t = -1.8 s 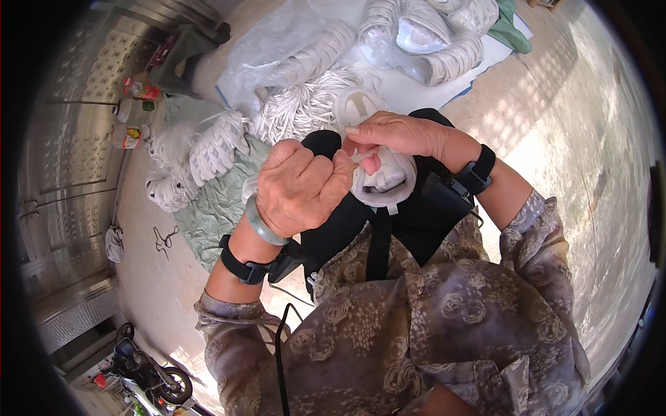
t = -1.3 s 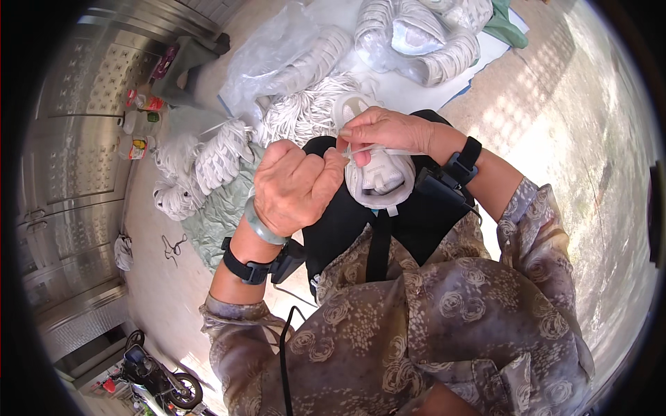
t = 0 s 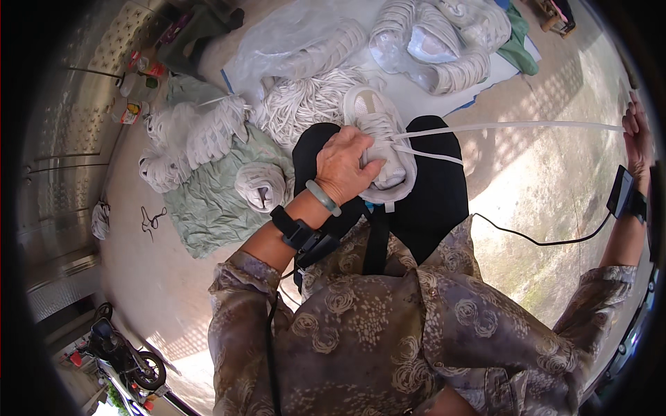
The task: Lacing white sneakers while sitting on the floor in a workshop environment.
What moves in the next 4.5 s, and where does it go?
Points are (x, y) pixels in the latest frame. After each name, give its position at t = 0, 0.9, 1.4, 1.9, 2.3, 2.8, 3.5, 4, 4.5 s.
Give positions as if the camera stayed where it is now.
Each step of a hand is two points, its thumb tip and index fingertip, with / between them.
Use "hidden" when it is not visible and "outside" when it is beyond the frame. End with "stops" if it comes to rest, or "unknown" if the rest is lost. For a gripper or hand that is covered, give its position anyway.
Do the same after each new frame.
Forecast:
white flat shoelace: (398, 137) (386, 143) (403, 138) (381, 138) (384, 140) (381, 138) stops
left hand: (374, 159)/(369, 143) (361, 165)/(360, 148) (369, 158)/(373, 143) (369, 161)/(374, 148) (370, 159)/(374, 150) (369, 162)/(374, 150) (364, 159)/(370, 146) (363, 155)/(371, 144) (369, 153)/(369, 144)

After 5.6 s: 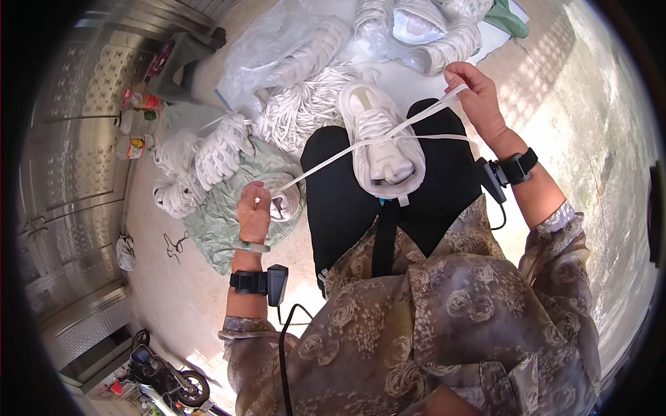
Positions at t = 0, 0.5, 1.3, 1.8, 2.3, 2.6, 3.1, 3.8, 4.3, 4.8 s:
white flat shoelace: (383, 138) (387, 138) (371, 143) (379, 143) (381, 140) (380, 138) (379, 139) (369, 142) (377, 139) (380, 138)
left hand: (269, 190)/(267, 189) (346, 150)/(348, 148) (215, 202)/(216, 195) (246, 219)/(245, 211) (353, 158)/(357, 135) (355, 163)/(359, 143) (295, 194)/(295, 193) (207, 210)/(212, 218) (343, 129)/(348, 135) (338, 138)/(345, 143)
right hand: (449, 77)/(445, 73) (430, 77)/(423, 73) (394, 133)/(372, 129) (413, 151)/(414, 147) (422, 147)/(429, 141) (406, 154)/(408, 141) (485, 123)/(483, 122) (560, 109)/(558, 118) (402, 121)/(398, 121) (403, 125)/(402, 123)

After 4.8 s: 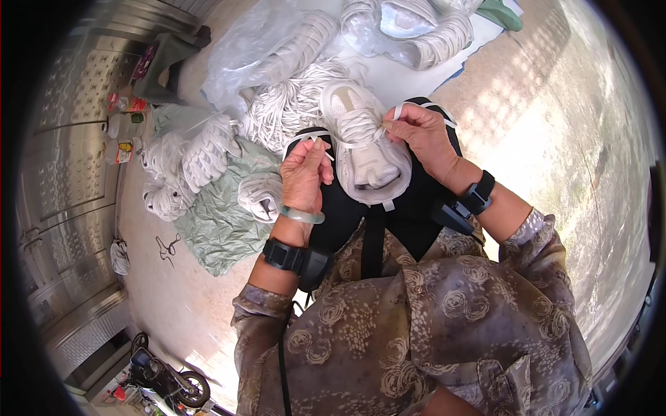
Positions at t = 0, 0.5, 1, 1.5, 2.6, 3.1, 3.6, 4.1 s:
white flat shoelace: (363, 139) (362, 140) (364, 138) (355, 142) (380, 138) (361, 144) (381, 145) (387, 140)
left hand: (320, 141)/(327, 146) (333, 148)/(335, 153) (343, 148)/(338, 150) (359, 169)/(340, 145) (350, 165)/(344, 151) (319, 131)/(329, 137) (369, 141)/(365, 136) (376, 146)/(373, 139)
right hand: (387, 125)/(386, 123) (385, 133)/(393, 130) (395, 131)/(403, 133) (371, 155)/(370, 149) (509, 194)/(508, 192) (403, 165)/(406, 142) (383, 168)/(388, 133) (397, 150)/(393, 132)

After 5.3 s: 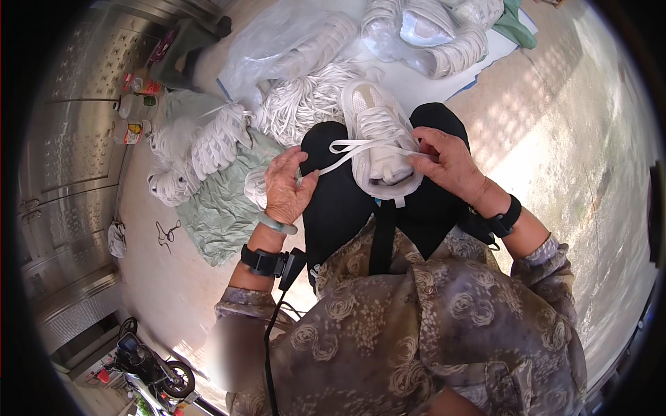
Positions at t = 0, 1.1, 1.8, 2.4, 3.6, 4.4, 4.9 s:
white flat shoelace: (375, 145) (382, 149) (381, 147) (379, 130) stops
left hand: (308, 176)/(302, 158) (307, 203)/(309, 204) (337, 184)/(339, 193) (322, 132)/(336, 130) (329, 129)/(343, 128) (348, 133)/(344, 139) (347, 130)/(340, 134)
right hand: (415, 159)/(415, 137) (541, 158)/(535, 150) (440, 162)/(438, 168) (423, 117)/(415, 119) (410, 125)/(411, 126) (408, 135)/(419, 134) (409, 134)/(419, 135)

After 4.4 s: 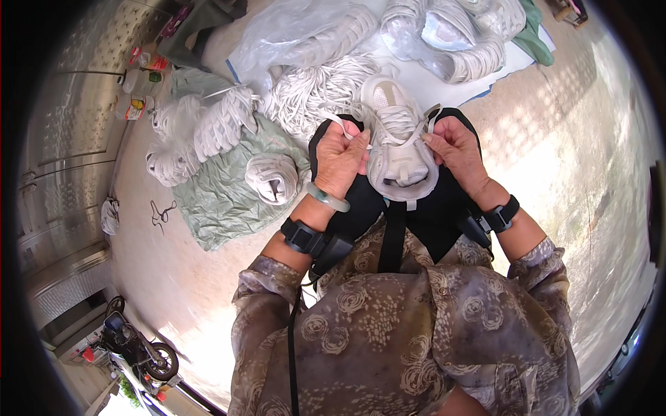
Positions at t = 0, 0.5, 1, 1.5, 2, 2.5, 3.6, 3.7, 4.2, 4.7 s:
white flat shoelace: (399, 132) (398, 131) (399, 131) (395, 131) (383, 132) (382, 133) (420, 132) (421, 129) (398, 148) (395, 144)
left hand: (366, 128)/(361, 134) (365, 125)/(358, 128) (367, 127)/(359, 131) (383, 135)/(368, 130) (387, 166)/(379, 139) (380, 162)/(381, 143) (419, 151)/(416, 149) (421, 152)/(419, 152) (290, 245)/(288, 247) (348, 118)/(351, 115)
right hand: (425, 138)/(437, 138) (427, 136)/(437, 139) (428, 136)/(437, 140) (419, 149)/(422, 145) (404, 158)/(399, 149) (404, 155)/(401, 150) (435, 148)/(425, 141) (434, 146)/(424, 139) (427, 158)/(421, 139) (436, 124)/(433, 109)

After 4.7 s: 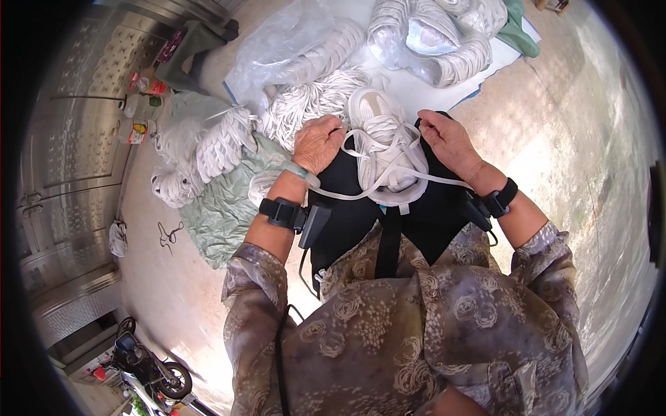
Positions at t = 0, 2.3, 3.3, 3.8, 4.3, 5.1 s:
left hand: (339, 131)/(342, 128) (364, 170)/(357, 158) (363, 190)/(360, 170) (359, 192)/(360, 193) (362, 160)/(354, 166) (342, 138)/(341, 139)
right hand: (423, 128)/(419, 114) (417, 130)/(411, 117) (427, 127)/(429, 127) (427, 130)/(422, 131) (410, 149)/(409, 144) (424, 164)/(427, 153)

